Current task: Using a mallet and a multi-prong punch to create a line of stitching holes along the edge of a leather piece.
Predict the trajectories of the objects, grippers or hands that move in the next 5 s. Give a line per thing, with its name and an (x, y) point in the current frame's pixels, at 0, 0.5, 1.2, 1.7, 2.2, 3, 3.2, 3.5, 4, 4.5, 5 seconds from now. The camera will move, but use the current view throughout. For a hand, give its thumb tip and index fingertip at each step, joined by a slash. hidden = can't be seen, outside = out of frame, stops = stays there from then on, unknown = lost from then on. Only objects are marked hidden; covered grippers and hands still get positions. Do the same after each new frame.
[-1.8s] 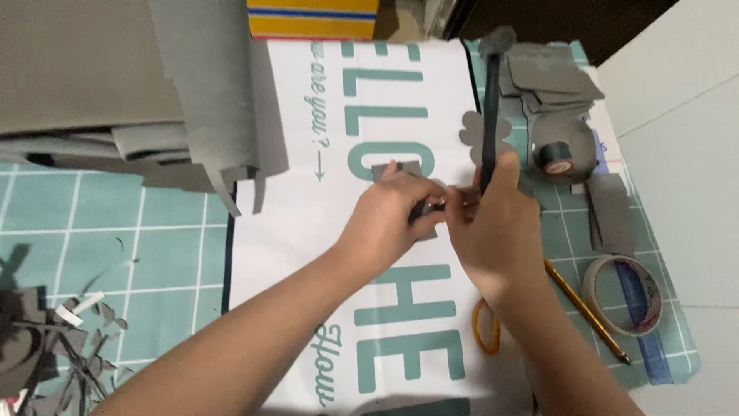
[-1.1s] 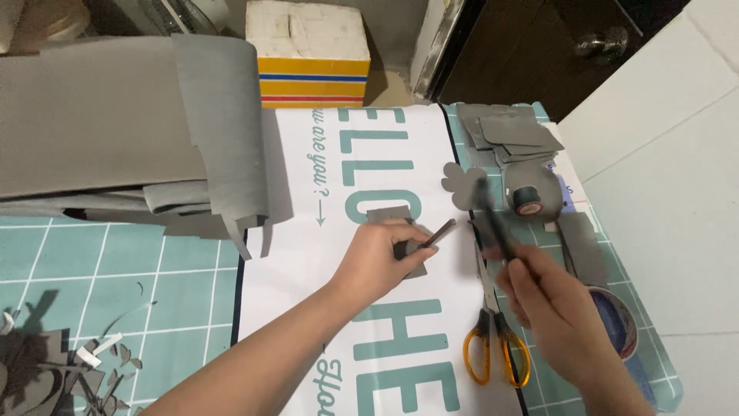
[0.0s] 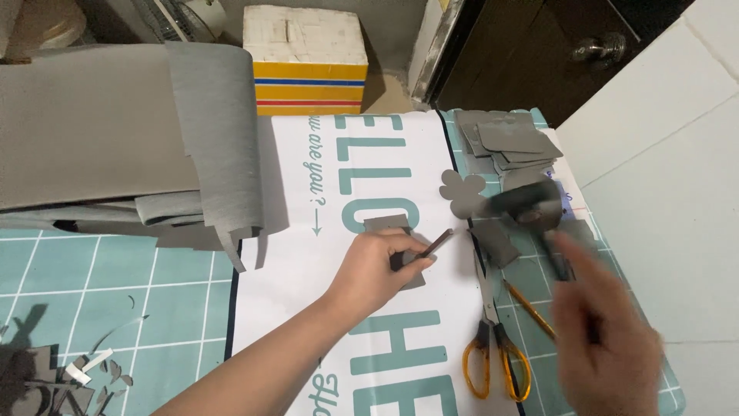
black mallet: (550, 248) (600, 241) (547, 251) (499, 257) (521, 264) (511, 263) (614, 264) (498, 257) (521, 260) (583, 260) (502, 267)
right hand: (567, 292)/(562, 240) (598, 290)/(608, 273) (570, 304)/(566, 269) (528, 295)/(516, 270) (547, 306)/(546, 279) (530, 306)/(519, 278) (598, 317)/(602, 351) (522, 295)/(511, 268) (543, 304)/(538, 276) (584, 310)/(584, 353) (528, 303)/(517, 286)

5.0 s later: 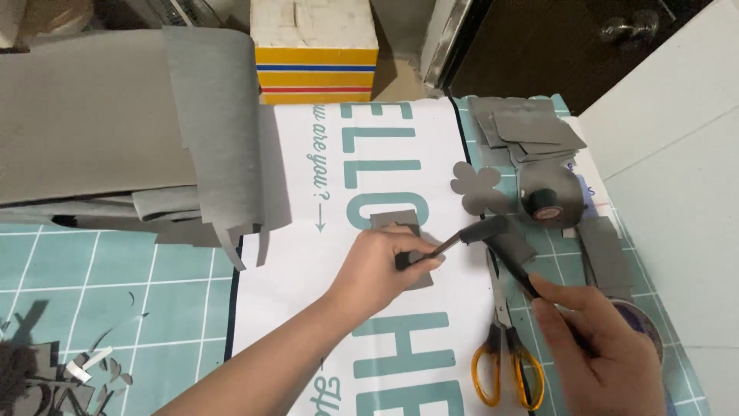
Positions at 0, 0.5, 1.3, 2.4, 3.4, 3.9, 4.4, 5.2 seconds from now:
black mallet: (516, 269) (522, 269) (633, 270) (511, 277) (527, 266) (516, 263) (528, 262) (600, 263)
right hand: (544, 309)/(532, 289) (555, 318)/(545, 288) (610, 345)/(628, 364) (540, 315)/(523, 294) (545, 314)/(544, 272) (551, 301)/(549, 277) (557, 302)/(561, 285) (620, 313)/(614, 332)

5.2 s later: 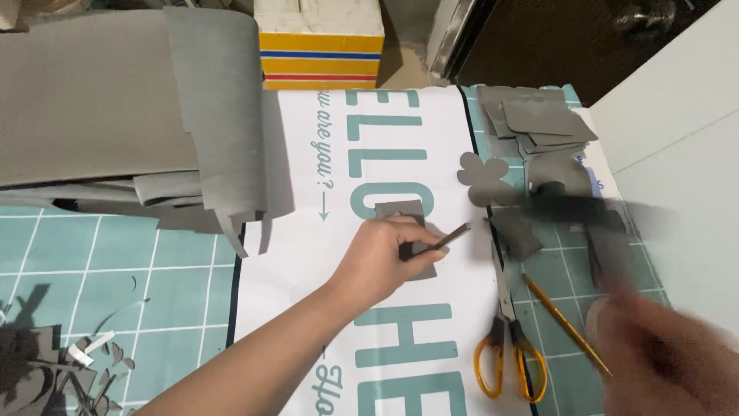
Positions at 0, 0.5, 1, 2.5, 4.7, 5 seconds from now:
black mallet: (610, 260) (521, 255) (520, 264) (575, 263) (533, 263) (618, 279)
right hand: (628, 310)/(622, 329) (568, 297)/(570, 285) (556, 297)/(556, 278) (594, 301)/(595, 301) (567, 301)/(563, 287) (604, 303)/(616, 347)

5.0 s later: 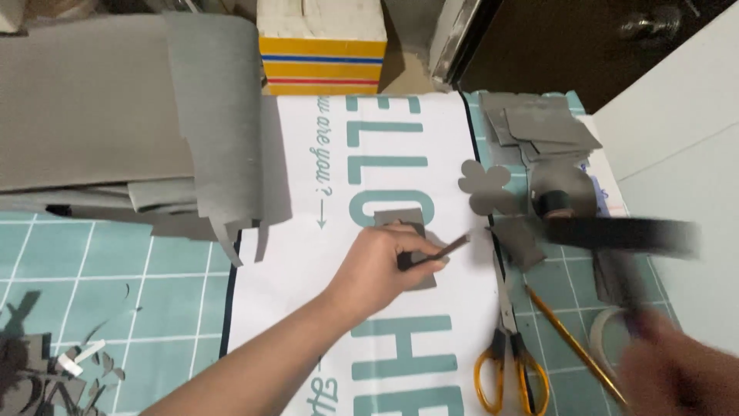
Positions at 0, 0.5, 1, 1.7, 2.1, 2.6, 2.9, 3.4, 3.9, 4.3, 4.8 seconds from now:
black mallet: (625, 287) (519, 263) (523, 271) (563, 276) (535, 275) (595, 293) (521, 261) (548, 272) (552, 280) (523, 273) (557, 210)
right hand: (610, 310)/(623, 356) (584, 314)/(594, 335) (570, 310)/(573, 315) (568, 317)/(570, 315) (570, 316)/(575, 298) (575, 320)/(580, 299) (557, 312)/(557, 293) (572, 313)/(576, 302) (570, 321)/(571, 305) (563, 318)/(558, 302) (498, 250)/(518, 263)

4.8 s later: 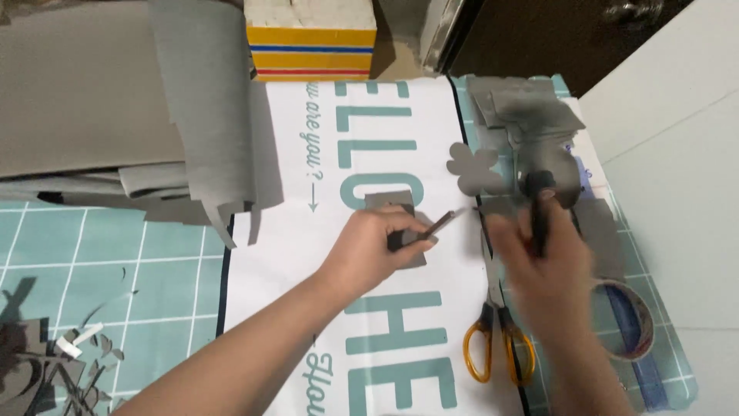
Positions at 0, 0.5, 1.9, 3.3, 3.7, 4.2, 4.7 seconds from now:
black mallet: (539, 191) (508, 162) (530, 174) (458, 171) (448, 175) (537, 206) (532, 241)
metal multi-prong punch: (436, 225) (445, 230) (459, 236) (428, 248) (423, 247) (446, 236) (445, 235)
left hand: (429, 249)/(431, 236) (414, 259)/(415, 230) (411, 268)/(417, 230) (416, 270)/(420, 236) (431, 265)/(430, 240) (433, 263)/(434, 229) (436, 261)/(425, 254)
right hand: (484, 230)/(503, 243) (439, 217)/(476, 214) (464, 220)/(498, 222) (439, 230)/(458, 227) (437, 224)/(452, 227) (486, 244)/(502, 238) (564, 277)/(532, 291)

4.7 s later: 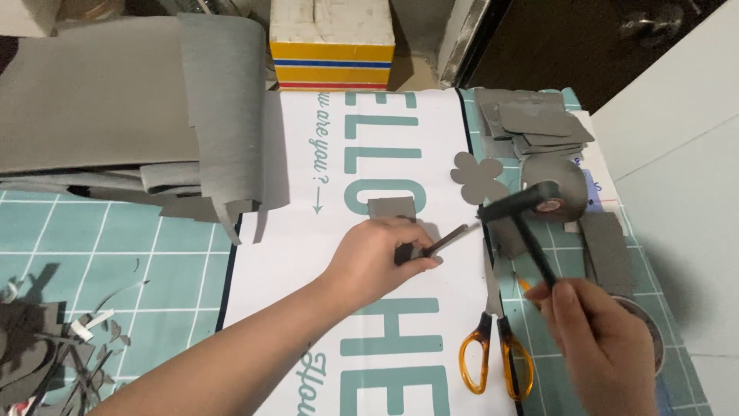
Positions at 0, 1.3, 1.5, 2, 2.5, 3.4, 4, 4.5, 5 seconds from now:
black mallet: (535, 248) (645, 278) (632, 266) (615, 265) (549, 256) (539, 258) (528, 255) (621, 272) (503, 256)
right hand: (566, 286)/(534, 299) (584, 321)/(582, 287) (580, 318)/(580, 312) (579, 326)/(591, 295) (562, 320)/(563, 288) (588, 326)/(599, 297) (550, 309)/(548, 283) (533, 310)/(525, 278) (533, 306)/(527, 273)

